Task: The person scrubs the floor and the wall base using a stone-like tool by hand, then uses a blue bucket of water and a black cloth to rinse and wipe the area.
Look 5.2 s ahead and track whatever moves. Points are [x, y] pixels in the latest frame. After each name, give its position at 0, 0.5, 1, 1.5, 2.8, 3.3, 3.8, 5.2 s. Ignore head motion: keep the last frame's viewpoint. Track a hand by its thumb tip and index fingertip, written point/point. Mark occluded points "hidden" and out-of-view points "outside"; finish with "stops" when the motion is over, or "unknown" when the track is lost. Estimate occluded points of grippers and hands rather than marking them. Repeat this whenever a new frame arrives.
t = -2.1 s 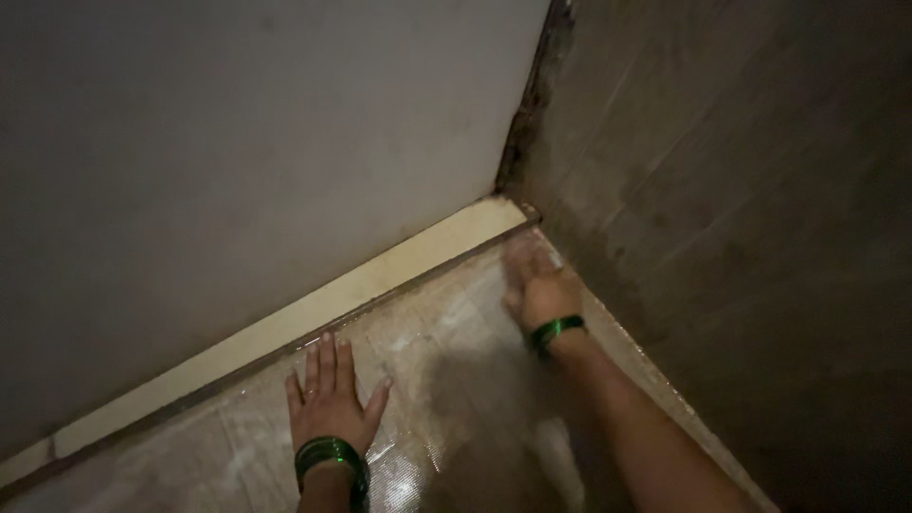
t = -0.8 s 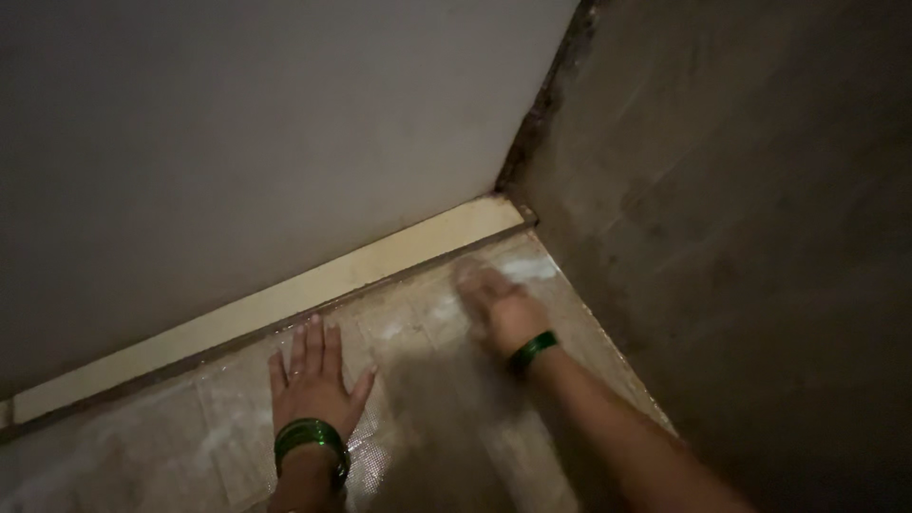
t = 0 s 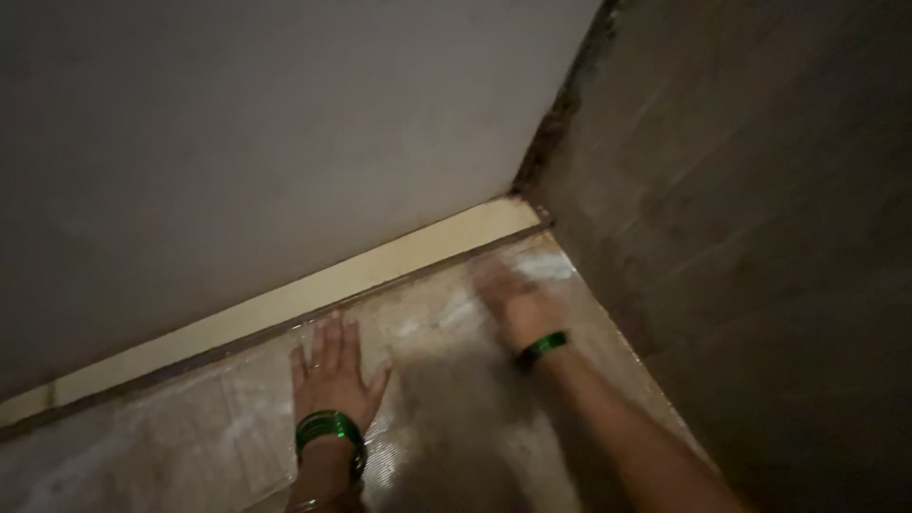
oval brownish stone-like scrubber: [494, 281] [471, 299] [428, 319] [501, 286] [464, 293] [547, 257] [455, 308] [435, 311]
right hand: [498, 311]/[475, 276] [477, 328]/[458, 296] [434, 358]/[422, 323] [484, 309]/[485, 278] [459, 325]/[455, 292] [529, 295]/[542, 253] [450, 326]/[442, 300] [455, 320]/[472, 288]

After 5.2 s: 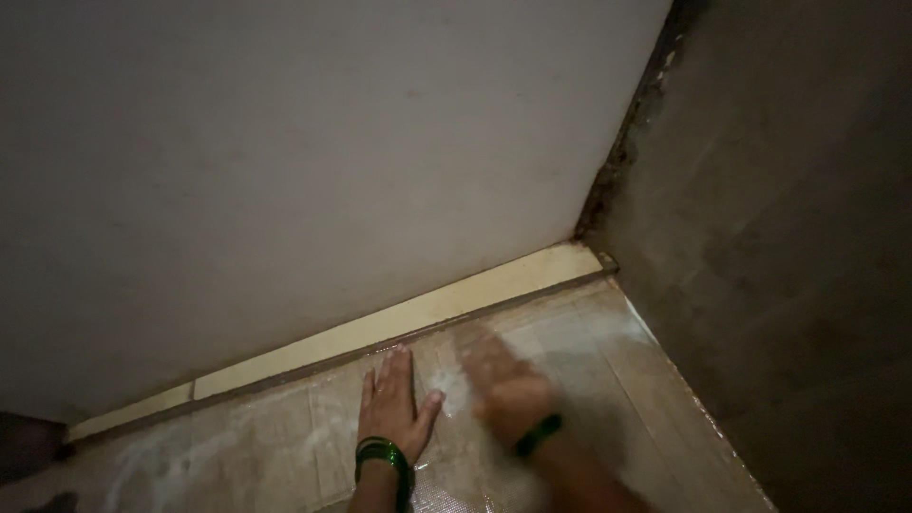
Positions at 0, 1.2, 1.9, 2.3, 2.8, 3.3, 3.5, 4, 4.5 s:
oval brownish stone-like scrubber: [482, 353] [620, 328] [606, 293] [611, 293] [598, 295] [622, 331] [603, 294] [605, 290] [632, 332]
right hand: [501, 363]/[518, 332] [611, 370]/[614, 327] [592, 278]/[611, 279] [617, 319]/[615, 294] [590, 304]/[601, 300] [599, 369]/[618, 334] [584, 335]/[605, 313] [582, 328]/[608, 305] [610, 373]/[629, 334]

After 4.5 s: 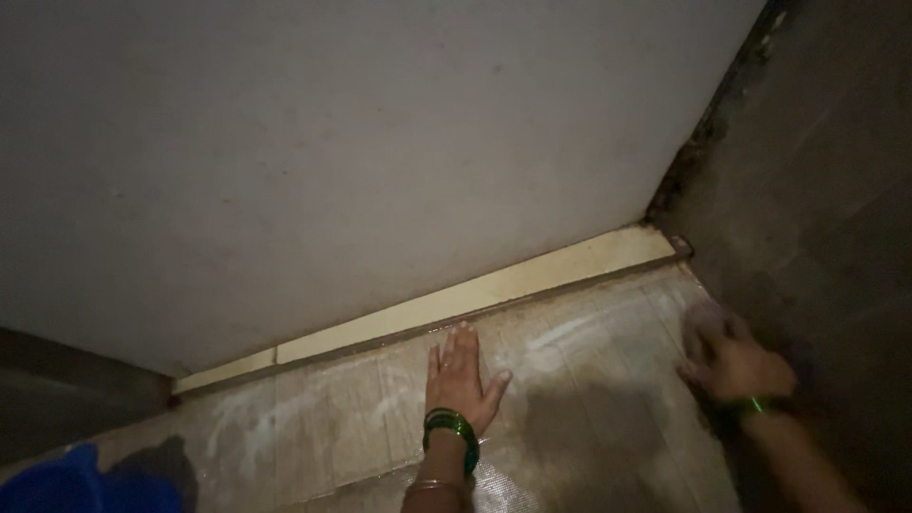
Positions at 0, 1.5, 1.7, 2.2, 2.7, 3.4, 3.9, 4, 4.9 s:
oval brownish stone-like scrubber: [705, 329] [633, 321] [632, 345] [643, 346] [629, 350] [691, 322] [660, 361] [676, 361] [579, 477]
left hand: [507, 372]/[469, 326] [505, 374]/[468, 327] [506, 374]/[467, 327] [507, 373]/[470, 328] [504, 372]/[464, 327] [499, 372]/[467, 328] [453, 437]/[434, 384] [471, 459]/[442, 399] [485, 506]/[458, 410]
right hand: [680, 370]/[702, 331] [628, 360]/[655, 334] [650, 389]/[651, 337] [644, 374]/[649, 336] [636, 385]/[642, 341] [673, 351]/[682, 320] [642, 394]/[644, 356] [651, 391]/[662, 355] outside/[564, 470]

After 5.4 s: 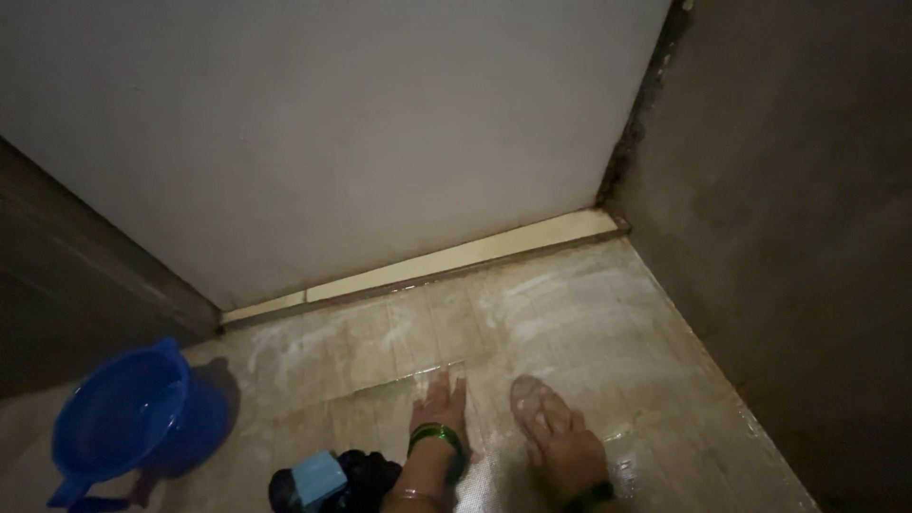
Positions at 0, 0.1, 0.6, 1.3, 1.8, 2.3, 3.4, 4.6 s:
oval brownish stone-like scrubber: [536, 406] [576, 402] [530, 427] [599, 389] [574, 407] [604, 399] [533, 435] [542, 456]
left hand: [477, 463]/[459, 374] [468, 474]/[451, 380] [468, 477]/[450, 382] [470, 487]/[455, 392] [472, 486]/[452, 391] [474, 470]/[455, 380] [474, 451]/[461, 373] [474, 478]/[458, 401]
right hand: [549, 426]/[538, 398] [601, 418]/[594, 384] [561, 437]/[555, 400] [602, 425]/[589, 382] [586, 438]/[593, 386] [594, 432]/[605, 401] [537, 483]/[530, 440] [564, 503]/[554, 466]

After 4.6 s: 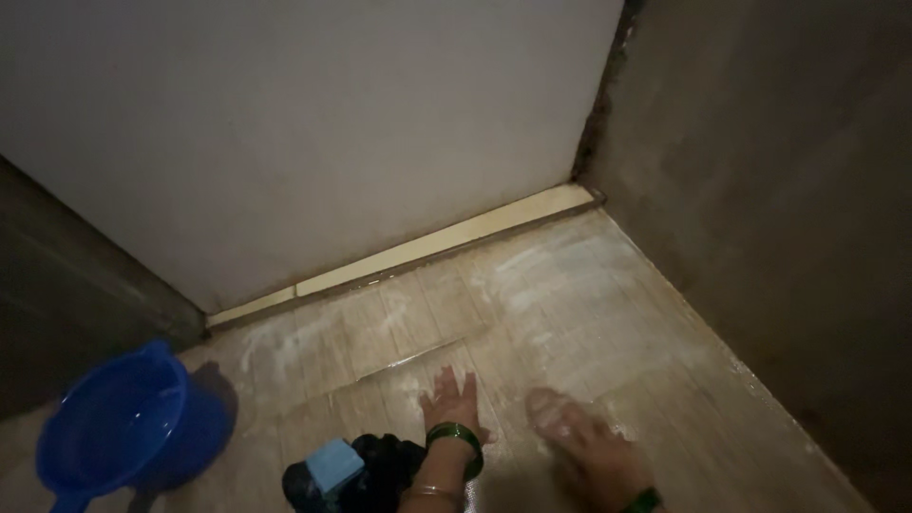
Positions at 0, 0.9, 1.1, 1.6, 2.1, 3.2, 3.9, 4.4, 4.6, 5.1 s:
oval brownish stone-like scrubber: [553, 415] [585, 427] [615, 388] [615, 362] [580, 364] [602, 308] [521, 301] [479, 282] [469, 279] [502, 281]
left hand: [491, 441]/[467, 371] [491, 435]/[471, 396] [491, 432]/[471, 391] [484, 417]/[468, 381] [487, 415]/[461, 374] [468, 374]/[442, 341] [463, 374]/[424, 345] stops
right hand: [579, 454]/[565, 423] [597, 456]/[601, 410] [619, 424]/[616, 391] [610, 398]/[605, 364] [592, 383]/[579, 360] [597, 339]/[593, 307] [521, 318]/[519, 294] [477, 292]/[470, 264] [476, 306]/[462, 279] [510, 296]/[488, 271]

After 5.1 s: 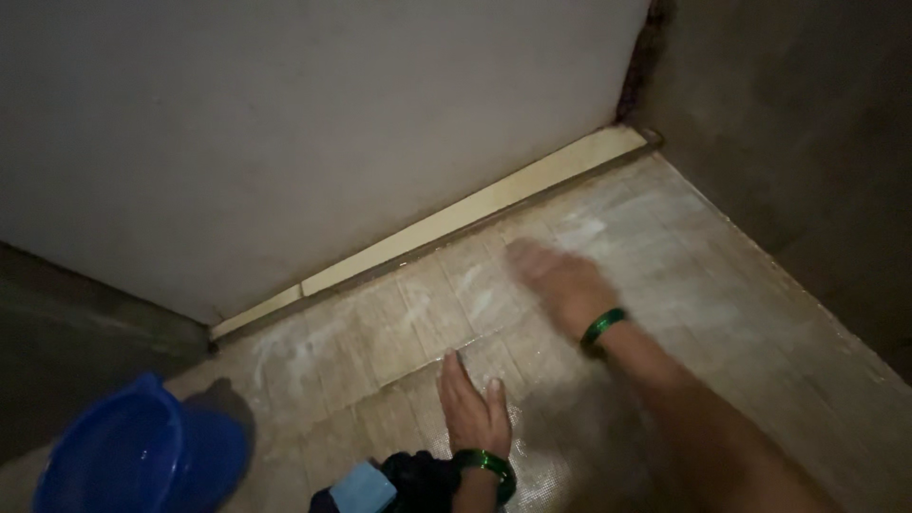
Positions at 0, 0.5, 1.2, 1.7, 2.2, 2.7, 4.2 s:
oval brownish stone-like scrubber: [534, 265] [608, 336] [846, 380] [889, 426] [887, 409] outside [885, 422]
left hand: [494, 379]/[448, 352] [505, 383]/[456, 350] [610, 421]/[602, 365] [624, 445]/[601, 361] [628, 444]/[602, 359] [626, 441]/[603, 356] [650, 413]/[609, 352]
right hand: [545, 282]/[516, 253] [631, 377]/[607, 344] [791, 406]/[834, 370] [850, 451]/[866, 400] [831, 432]/[860, 397] [872, 452]/[905, 417] [840, 445]/[881, 405]

